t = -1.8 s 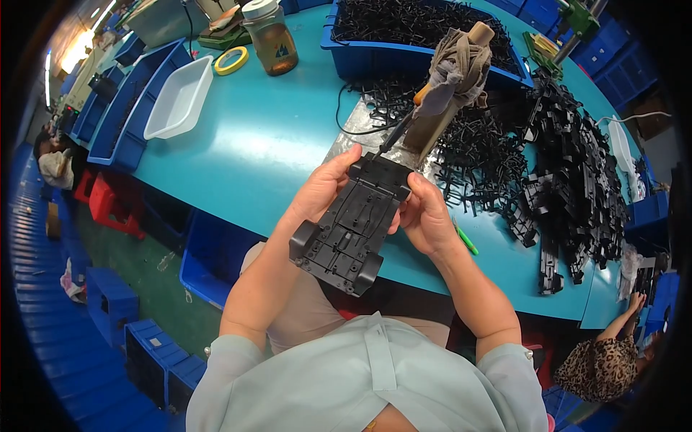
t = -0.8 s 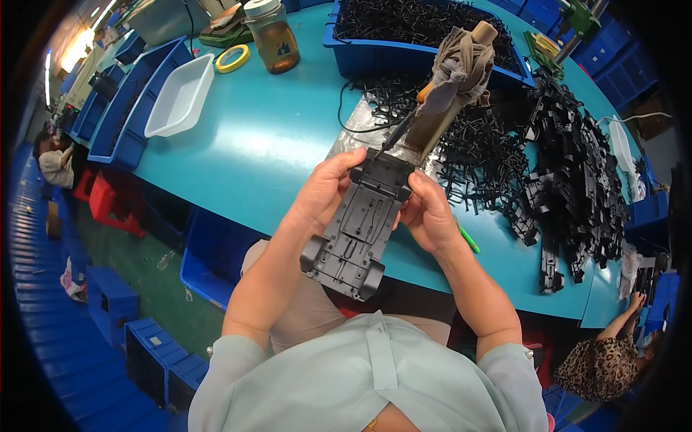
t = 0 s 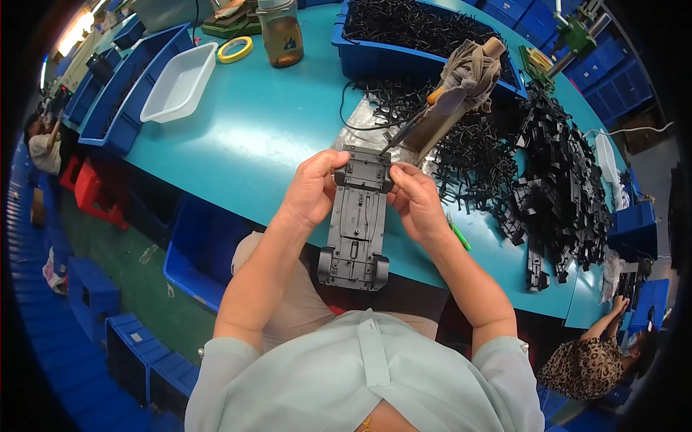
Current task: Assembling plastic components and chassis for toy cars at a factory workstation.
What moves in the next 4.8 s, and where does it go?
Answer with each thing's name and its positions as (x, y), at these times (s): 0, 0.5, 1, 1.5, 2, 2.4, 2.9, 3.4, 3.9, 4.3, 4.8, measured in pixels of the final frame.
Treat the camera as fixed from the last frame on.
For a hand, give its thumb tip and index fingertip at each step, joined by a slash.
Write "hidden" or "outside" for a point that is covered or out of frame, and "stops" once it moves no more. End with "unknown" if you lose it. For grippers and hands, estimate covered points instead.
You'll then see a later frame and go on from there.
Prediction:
black plastic toy car chassis: (358, 218) (358, 214) (364, 214) (362, 211) (366, 209) (360, 214) (366, 210) (337, 244) (333, 288) (239, 168) (214, 133)
left hand: (341, 154)/(348, 157) (341, 145)/(350, 151) (341, 142)/(348, 151) (338, 141)/(347, 151) (340, 141)/(350, 148) (342, 145)/(351, 152) (343, 143)/(350, 150) (337, 176)/(337, 180) (331, 196)/(335, 205) (241, 104)/(236, 111) (210, 113)/(199, 115)
right hand: (397, 167)/(382, 167) (399, 161)/(384, 164) (402, 162)/(386, 164) (400, 160)/(386, 160) (400, 159)/(387, 163) (400, 165)/(386, 166) (401, 161)/(390, 162) (375, 183)/(371, 184) (381, 209)/(371, 209) (518, 238)/(510, 230) (572, 250)/(577, 248)

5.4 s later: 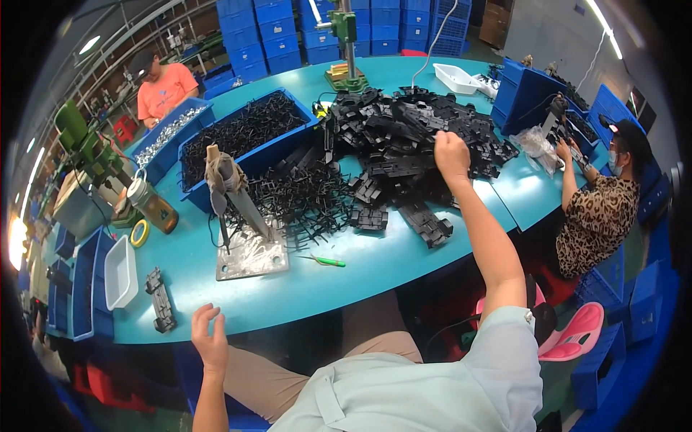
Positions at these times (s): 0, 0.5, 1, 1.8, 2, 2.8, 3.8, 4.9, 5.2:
black plastic toy car chassis: (409, 164) (352, 244) (289, 319) (278, 315) (269, 323) (268, 319) (272, 317) stops
small black T-shaped plastic part: hidden hidden hidden (351, 218) (354, 243) hidden hidden hidden hidden
small black plastic axle part: hidden hidden hidden hidden hidden hidden (320, 233) (298, 290) (301, 289)
left hand: (219, 318)/(216, 312) (269, 287)/(278, 275) (269, 340)/(272, 331) (273, 342)/(271, 333) (264, 347)/(264, 338) (260, 344)/(261, 337) (268, 341)/(267, 335) (268, 337)/(270, 330) (270, 333)/(273, 330)
right hand: (440, 132)/(441, 143) (386, 182)/(381, 204) (336, 231)/(338, 222) (347, 214)/(346, 211) (367, 230)/(365, 226) (408, 201)/(405, 196) (328, 217)/(329, 213) (310, 295)/(296, 282) (313, 295)/(302, 281)

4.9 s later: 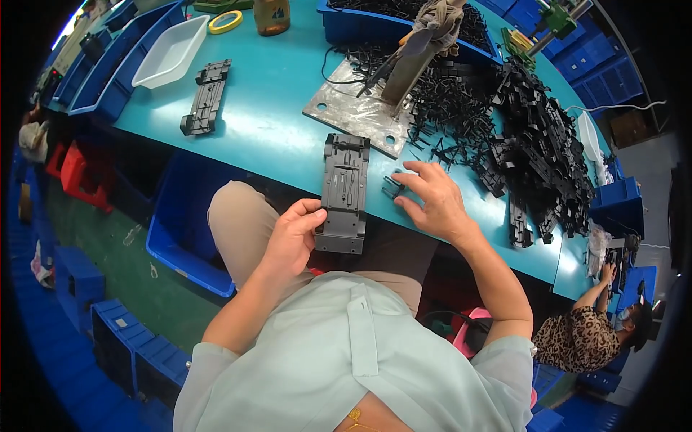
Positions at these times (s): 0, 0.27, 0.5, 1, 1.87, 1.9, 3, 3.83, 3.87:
black plastic toy car chassis: (345, 192) (348, 191) (350, 193) (355, 194) (346, 198) (345, 198) (319, 195) stops
small black plastic axle part: (394, 187) (393, 186) (378, 203) (354, 224) (350, 230) (348, 230) (322, 241) stops
left hand: (321, 210)/(327, 204) (326, 208)/(330, 206) (331, 212)/(332, 211) (341, 215)/(340, 214) (339, 220)/(334, 219) (339, 220)/(332, 219) (315, 232)/(304, 232) stops
right hand: (400, 199)/(400, 178) (399, 201)/(401, 180) (380, 218)/(384, 194) (358, 237)/(368, 212) (350, 242)/(358, 220) (348, 242)/(356, 222) (327, 235)/(330, 231) (336, 232)/(335, 236) (336, 232)/(336, 236)

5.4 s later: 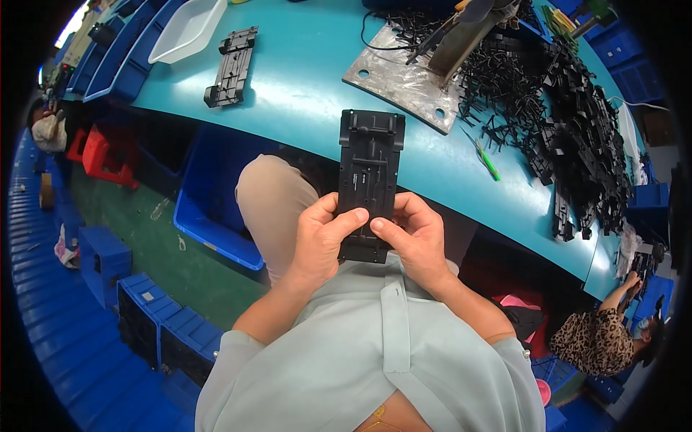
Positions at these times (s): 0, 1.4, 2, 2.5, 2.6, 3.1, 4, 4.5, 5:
black plastic toy car chassis: (369, 184) (383, 184) (389, 182) (408, 169) (424, 177) (428, 169) (424, 107) (423, 92) (424, 88)
left hand: (359, 211)/(363, 203) (345, 218)/(344, 221) (351, 217)/(347, 199) (367, 206)/(372, 192) (378, 210)/(388, 198) (375, 159)/(377, 148) (375, 73)/(387, 87) (376, 54)/(390, 71) (380, 49)/(392, 67)
right hand: (376, 221)/(378, 208) (374, 223)/(372, 214) (378, 221)/(374, 210) (388, 212)/(383, 194) (395, 208)/(386, 196) (419, 187)/(403, 183) (414, 119)/(404, 105) (413, 102)/(405, 88) (415, 97)/(406, 84)

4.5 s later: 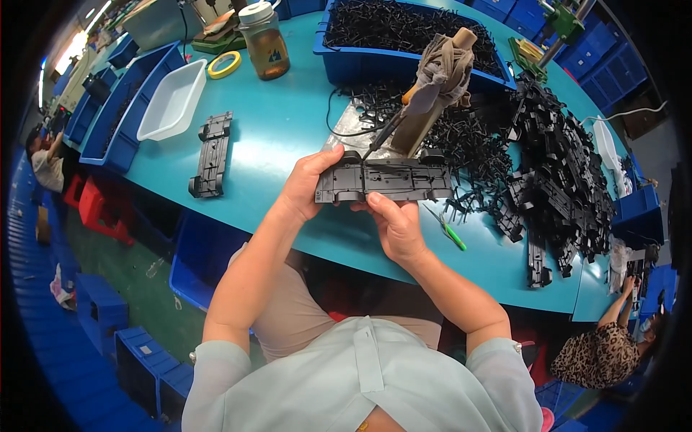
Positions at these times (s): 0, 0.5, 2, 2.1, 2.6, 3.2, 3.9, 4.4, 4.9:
black plastic toy car chassis: (384, 179) (384, 176) (383, 175) (384, 176) (383, 173) (383, 174) (380, 175) (381, 169) (380, 166)
left hand: (339, 145)/(354, 158) (341, 140)/(355, 155) (341, 139)/(355, 153) (341, 139)/(355, 154) (341, 137)/(354, 152) (340, 136)/(356, 151) (340, 139)/(353, 153) (342, 129)/(353, 146) (342, 126)/(350, 143)
right hand: (373, 194)/(366, 179) (374, 190)/(367, 174) (370, 191)/(368, 169) (370, 191)/(369, 169) (370, 189)/(369, 169) (372, 190)/(369, 169) (373, 190)/(367, 177) (370, 183)/(366, 167) (367, 180)/(366, 165)

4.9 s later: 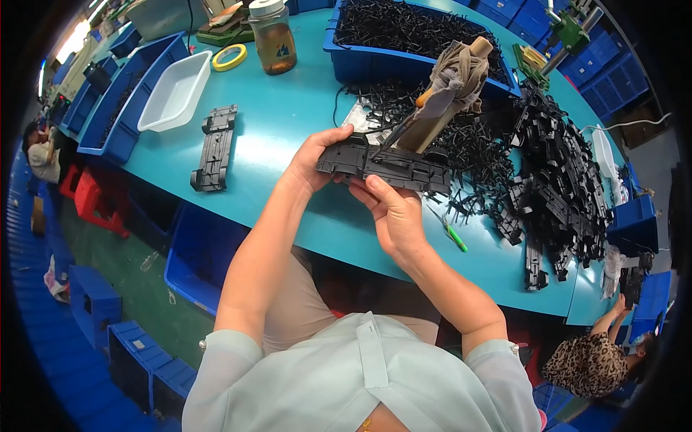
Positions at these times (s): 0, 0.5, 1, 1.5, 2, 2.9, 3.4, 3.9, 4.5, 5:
right hand: (373, 178)/(372, 164) (372, 177)/(371, 162) (372, 176)/(371, 163) (373, 176)/(373, 163) (374, 180)/(376, 165) (373, 175)/(374, 163) (377, 175)/(377, 163) (385, 177)/(381, 175) (390, 167)/(381, 169) (391, 163)/(382, 169)

